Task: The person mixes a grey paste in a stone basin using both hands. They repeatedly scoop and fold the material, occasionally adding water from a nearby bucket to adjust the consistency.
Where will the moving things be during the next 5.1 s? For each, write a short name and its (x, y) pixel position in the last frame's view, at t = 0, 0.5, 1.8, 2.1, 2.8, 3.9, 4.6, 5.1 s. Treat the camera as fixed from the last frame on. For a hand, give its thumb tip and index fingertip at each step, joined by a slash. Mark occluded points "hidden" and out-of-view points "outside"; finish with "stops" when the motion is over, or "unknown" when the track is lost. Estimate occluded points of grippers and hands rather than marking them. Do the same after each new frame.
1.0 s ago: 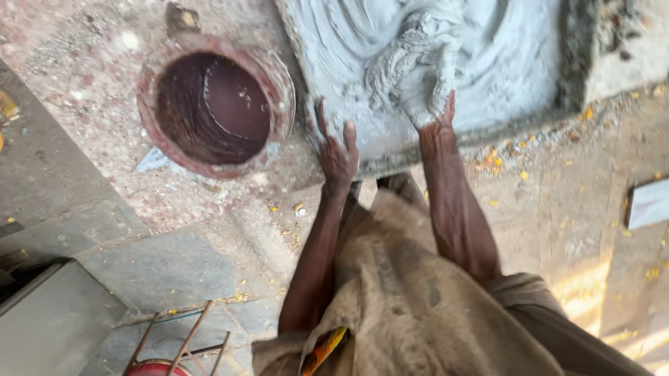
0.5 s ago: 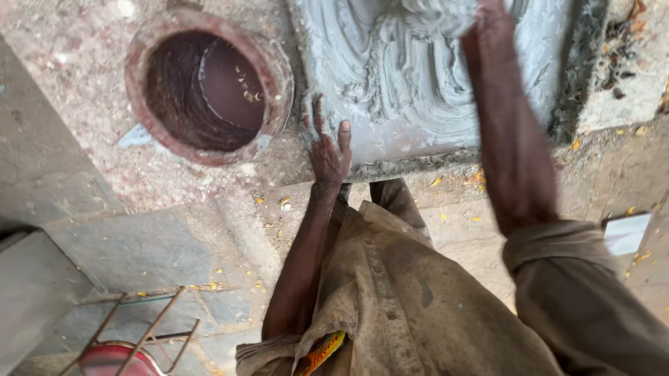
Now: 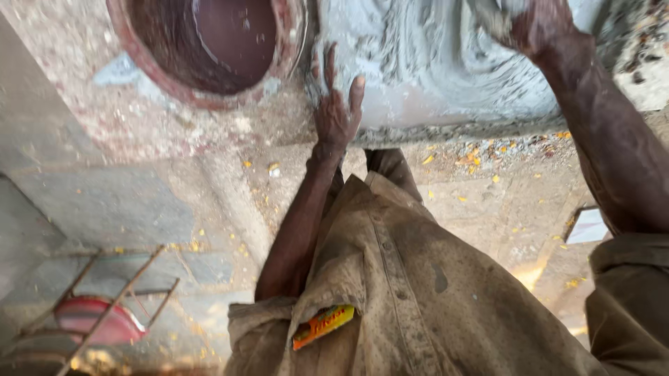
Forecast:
grey paste: (465, 37) (480, 40) (456, 45) (451, 45) (469, 48) (459, 76) (448, 56) (437, 23)
left hand: (360, 78)/(329, 44) (359, 80)/(327, 48) (353, 80)/(324, 51) (352, 81)/(326, 52) (352, 77)/(323, 47) (358, 80)/(321, 55) (347, 82)/(319, 47) (350, 80)/(320, 49)
right hand: (495, 12)/(477, 5) (495, 9)/(474, 8) (473, 1)/(457, 0) (474, 10)/(456, 10) (500, 9)/(476, 12) (478, 42)/(446, 61) (412, 24)/(395, 23) unknown

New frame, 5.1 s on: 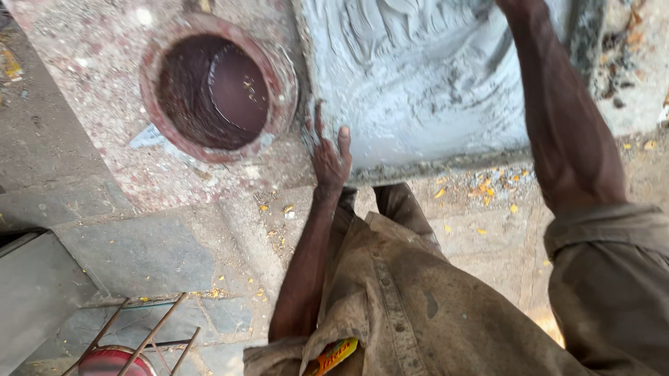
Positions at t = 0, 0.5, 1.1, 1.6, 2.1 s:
grey paste: (417, 73) (403, 47) hidden hidden hidden

